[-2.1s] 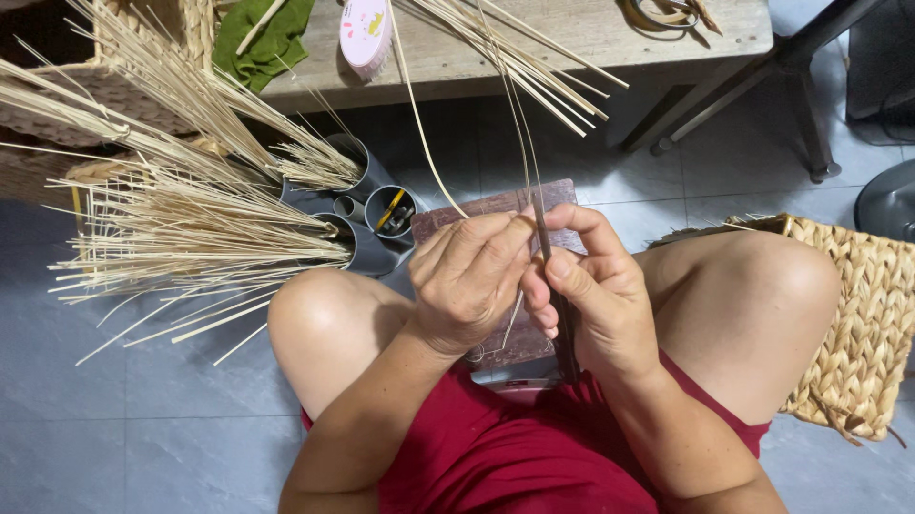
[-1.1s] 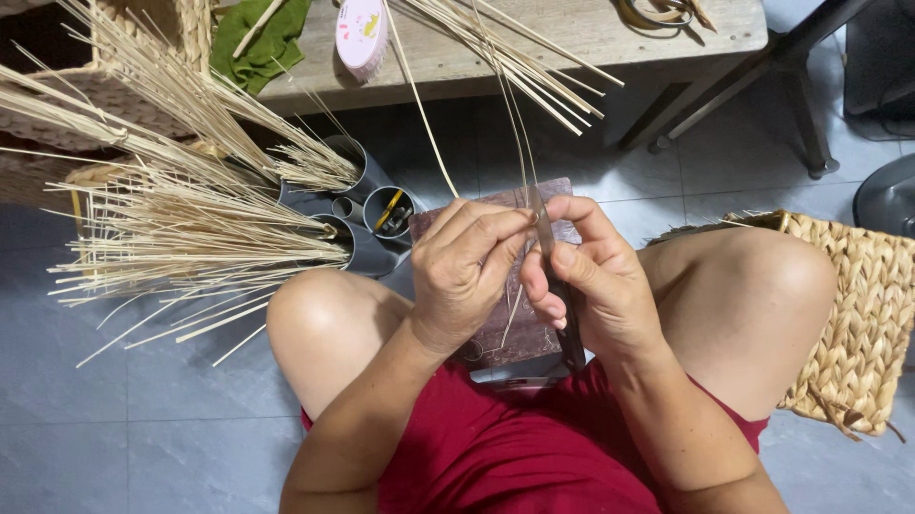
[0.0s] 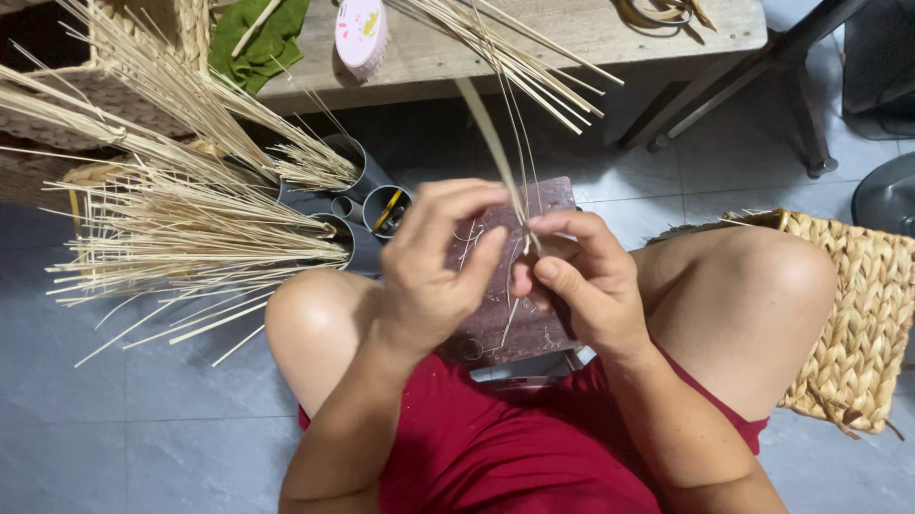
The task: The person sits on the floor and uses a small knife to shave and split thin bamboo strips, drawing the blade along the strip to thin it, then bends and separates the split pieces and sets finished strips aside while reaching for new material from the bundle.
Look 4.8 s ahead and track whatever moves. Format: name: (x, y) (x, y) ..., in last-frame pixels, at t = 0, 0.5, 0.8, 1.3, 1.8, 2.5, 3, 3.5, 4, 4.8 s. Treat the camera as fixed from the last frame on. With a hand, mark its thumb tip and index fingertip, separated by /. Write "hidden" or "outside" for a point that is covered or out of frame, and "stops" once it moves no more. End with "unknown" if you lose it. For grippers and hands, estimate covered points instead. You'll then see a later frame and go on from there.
small dark-handled knife: (549, 288) (521, 268) (558, 200) (605, 165) (576, 186) (696, 139) (741, 198) (617, 208) (559, 217) (574, 225)
thin bamboo strip: (495, 146) (485, 151) (554, 204) (602, 233) (597, 243) (631, 267) (347, 226) (432, 177) (455, 167) (442, 165)
thin bamboo strip: (530, 151) (530, 151) (530, 151) (530, 151) (530, 151) (530, 151) (530, 151) (530, 151) (530, 151) (554, 154)
left hand: (494, 229)/(488, 208) (491, 277)/(489, 291) (479, 356)/(464, 369) (432, 427)/(433, 398) (543, 249)/(569, 263) (419, 414)/(438, 432) (327, 370)/(357, 378) (437, 167)/(449, 160) (454, 181)/(447, 166) (512, 205)/(513, 189)
right hand: (545, 266)/(538, 225) (513, 274)/(520, 223) (553, 218)/(568, 164) (601, 179)/(609, 142) (572, 201)/(580, 164) (687, 146)/(698, 112) (793, 125)/(802, 94) (604, 163)/(598, 146) (536, 190)/(545, 173) (551, 179)/(548, 185)

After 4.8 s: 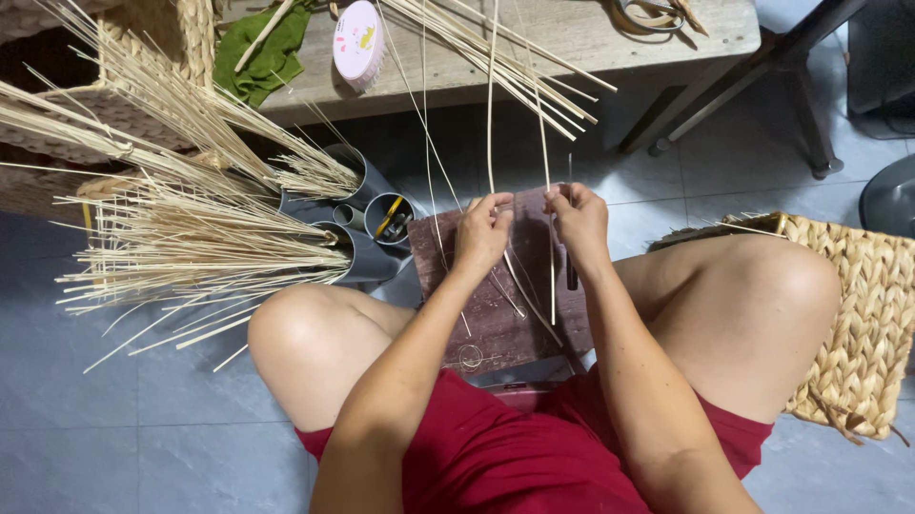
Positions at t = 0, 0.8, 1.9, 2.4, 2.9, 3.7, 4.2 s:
small dark-handled knife: (570, 228) (615, 186) (717, 204) (573, 317) (572, 311) stops
thin bamboo strip: (546, 160) (578, 159) (452, 236) (532, 251) (531, 258) stops
left hand: (510, 210)/(510, 194) (584, 301)/(612, 288) (495, 233)/(491, 205) (544, 255)/(539, 217) (543, 261)/(543, 225) (540, 265)/(540, 228) (537, 261)/(536, 242)
right hand: (547, 183)/(544, 190) (589, 179)/(583, 163) (738, 154)/(747, 123) (567, 284)/(547, 224) (569, 282)/(551, 231) (568, 277)/(547, 235) (567, 279)/(546, 238)

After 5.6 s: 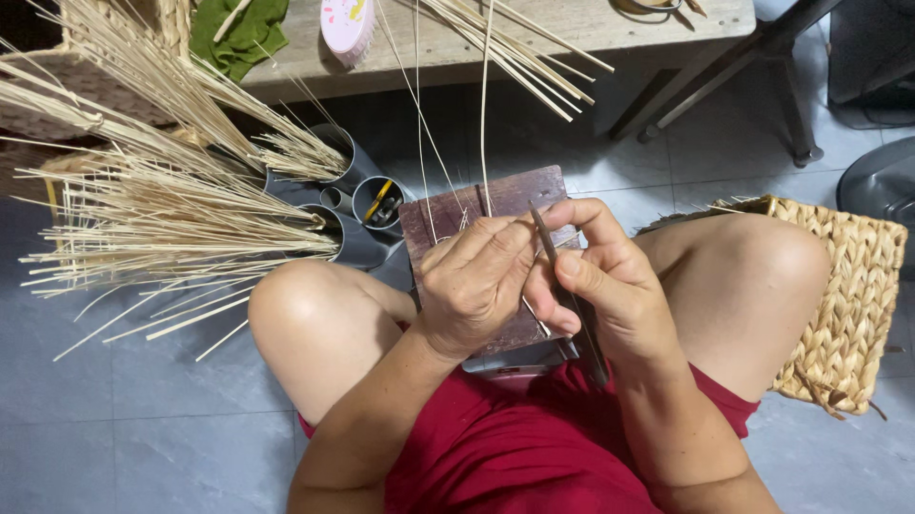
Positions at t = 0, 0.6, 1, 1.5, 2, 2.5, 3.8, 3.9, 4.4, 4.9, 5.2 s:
small dark-handled knife: (568, 291) (567, 290) (560, 295) (547, 282) (571, 257) (563, 269) (781, 219) (795, 217) (651, 250) (605, 239) (569, 238)
thin bamboo strip: (543, 237) (544, 237) (541, 235) (571, 209) (577, 214) (615, 189) (512, 258) (513, 269) (350, 149) (440, 159) (437, 159)
left hand: (532, 233)/(531, 216) (525, 228)/(530, 214) (519, 236)/(511, 216) (527, 241)/(512, 237) (511, 236)/(511, 229) (522, 263)/(528, 257) (173, 385)/(184, 368) (162, 376)/(171, 365) (367, 256)/(375, 248) (462, 267)/(467, 270) (464, 275)/(449, 264)
right hand: (567, 256)/(547, 218) (563, 251)/(544, 213) (555, 274)/(546, 235) (542, 276)/(543, 243) (569, 245)/(578, 217) (551, 263)/(578, 221) (817, 164)/(889, 130) (850, 156)/(908, 128) (641, 168)/(633, 142) (577, 203)/(569, 183) (538, 226)/(534, 209)

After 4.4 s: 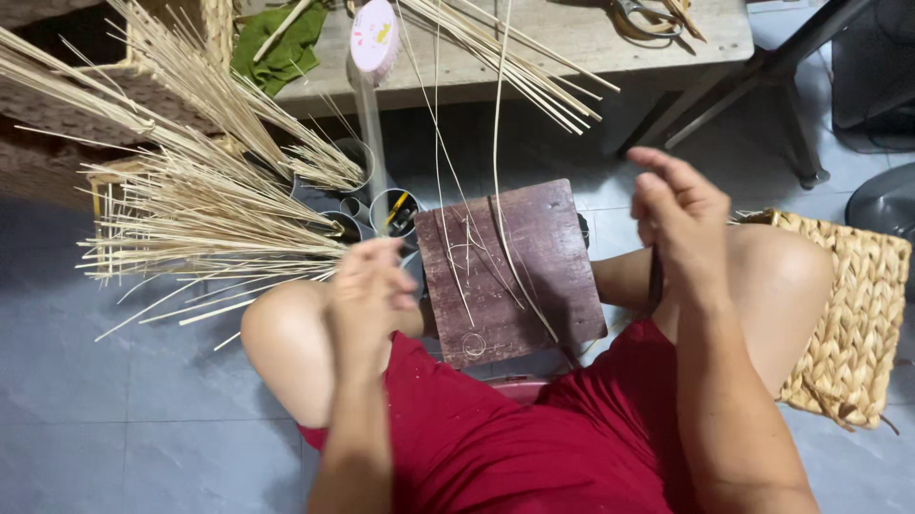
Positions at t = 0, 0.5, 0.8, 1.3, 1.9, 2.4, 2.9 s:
small dark-handled knife: (656, 257) (612, 248) (578, 248) (540, 275) (537, 279) (559, 277) (526, 315)
thin bamboo strip: (375, 157) (454, 173) (451, 172) (452, 173) (460, 175) stops
wider bamboo strip: (495, 148) (495, 148) (495, 148) (495, 148) (496, 153) (524, 151) (432, 214)
left hand: (385, 258)/(393, 251) (474, 276)/(478, 279) (475, 283)/(461, 272) (467, 234)/(422, 226) (482, 237)/(455, 221) (489, 215)/(493, 200) (413, 158)/(420, 141)
right hand: (646, 179)/(638, 156) (585, 213)/(577, 195) (547, 236)/(544, 220) (498, 245)/(513, 239) (498, 248)/(512, 242) (528, 245)/(531, 242) (477, 301)/(482, 305)

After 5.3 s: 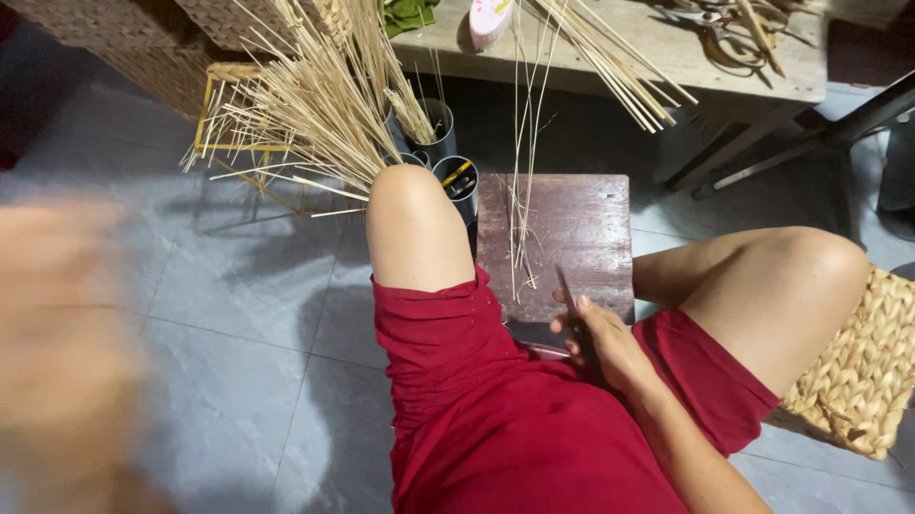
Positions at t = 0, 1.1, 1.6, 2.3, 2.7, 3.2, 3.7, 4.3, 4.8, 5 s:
small dark-handled knife: (576, 323) (598, 343) (600, 346) (593, 339) (594, 338) (614, 323) (573, 330) (538, 366) (582, 313) (570, 315)
wider bamboo strip: hidden (410, 368) (426, 365) (420, 371) (547, 279) (558, 274) (550, 271) (643, 219) (638, 204) (632, 198)
left hand: (191, 253)/(197, 226) (555, 300)/(564, 268) (550, 293)/(570, 265) (557, 292)/(555, 275) (545, 288)/(552, 273) (546, 289)/(554, 275) (543, 280)/(543, 262) (636, 225)/(631, 215) (592, 238)/(586, 223) (605, 215)/(594, 222)
right hand: (584, 297)/(557, 293) (614, 333)/(591, 265) (615, 331)/(593, 268) (605, 313)/(583, 263) (603, 311)/(582, 268) (627, 301)/(608, 257) (578, 305)/(561, 269) (512, 333)/(503, 338) (578, 274)/(557, 238) (565, 282)/(544, 239)

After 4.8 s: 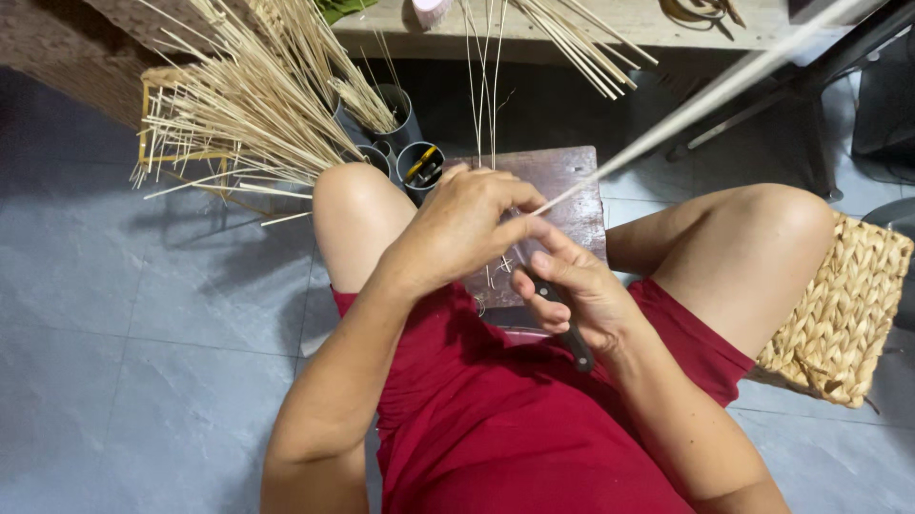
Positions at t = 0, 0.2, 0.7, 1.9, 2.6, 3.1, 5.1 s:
small dark-handled knife: (548, 296) (536, 299) (550, 292) (559, 261) (564, 226) (576, 224) (664, 214)
wider bamboo strip: (593, 178) (586, 173) (583, 171) (488, 127) (493, 142) (491, 141) hidden
thin split bamboo sliver: hidden hidden hidden hidden (540, 130) (562, 135) (552, 122)
left hand: (546, 220)/(541, 204) (557, 195)/(548, 203) (550, 195)/(549, 172) (496, 111)/(502, 97) (503, 144)/(504, 129) (504, 159)/(504, 142) unknown
right hand: (539, 257)/(517, 221) (526, 266)/(505, 223) (532, 254)/(515, 232) (536, 235)/(521, 227) (535, 191)/(531, 194) (554, 162)/(558, 153) (648, 188)/(627, 186)

